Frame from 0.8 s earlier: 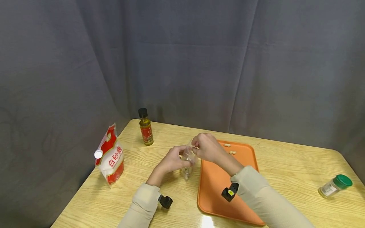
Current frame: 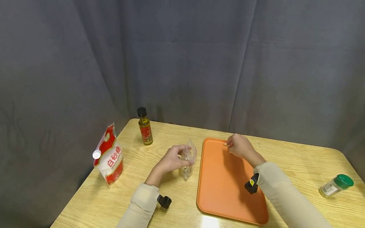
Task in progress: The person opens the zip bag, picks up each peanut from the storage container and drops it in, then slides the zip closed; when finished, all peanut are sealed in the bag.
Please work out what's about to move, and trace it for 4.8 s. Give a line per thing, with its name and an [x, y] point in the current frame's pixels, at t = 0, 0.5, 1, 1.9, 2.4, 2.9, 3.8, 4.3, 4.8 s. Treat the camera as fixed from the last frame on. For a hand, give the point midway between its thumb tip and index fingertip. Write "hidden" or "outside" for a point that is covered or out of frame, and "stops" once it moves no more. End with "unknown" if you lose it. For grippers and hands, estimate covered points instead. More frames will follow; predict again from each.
peanut in shell: [231, 152] [231, 151] [221, 149] [198, 143] [190, 146] [192, 145] hidden hidden hidden
peanut in shell: [227, 144] [227, 144] [227, 144] [227, 144] [227, 144] [227, 144] hidden hidden [206, 138]
right hand: [226, 145] [229, 150] [229, 147] [199, 142] [190, 144] [192, 143] [224, 142] [223, 141] [205, 138]

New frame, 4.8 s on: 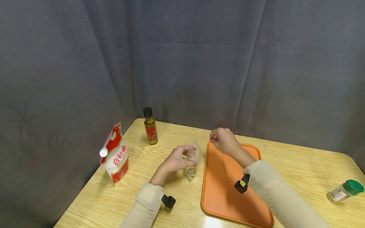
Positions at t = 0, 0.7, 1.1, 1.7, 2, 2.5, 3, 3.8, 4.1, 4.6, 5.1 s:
clear plastic zip bag: [193, 161] [192, 162] [193, 162] [193, 160] [196, 151] [210, 156] [210, 161] stops
peanut in shell: [211, 139] [194, 147] hidden hidden hidden hidden hidden hidden hidden hidden hidden
left hand: [197, 155] [197, 156] [197, 156] [198, 153] [196, 140] [199, 140] [205, 144] stops
right hand: [210, 139] [195, 142] [194, 142] [199, 158] [206, 147] [223, 144] [213, 147] [210, 147] [214, 149] [217, 151] [221, 152]

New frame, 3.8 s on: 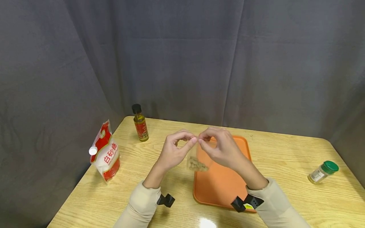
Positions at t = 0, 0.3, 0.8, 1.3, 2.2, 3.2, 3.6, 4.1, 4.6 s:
clear plastic zip bag: [199, 155] [199, 152] [199, 153] [200, 154] [202, 153] [201, 157] [204, 157] [196, 164] [176, 175]
left hand: [196, 138] [197, 138] [197, 138] [196, 138] [195, 137] [200, 141] [196, 137] [183, 150] [170, 155]
right hand: [199, 140] [202, 141] [205, 142] [209, 143] [217, 144] [204, 144] [218, 148] [208, 156] [190, 157]

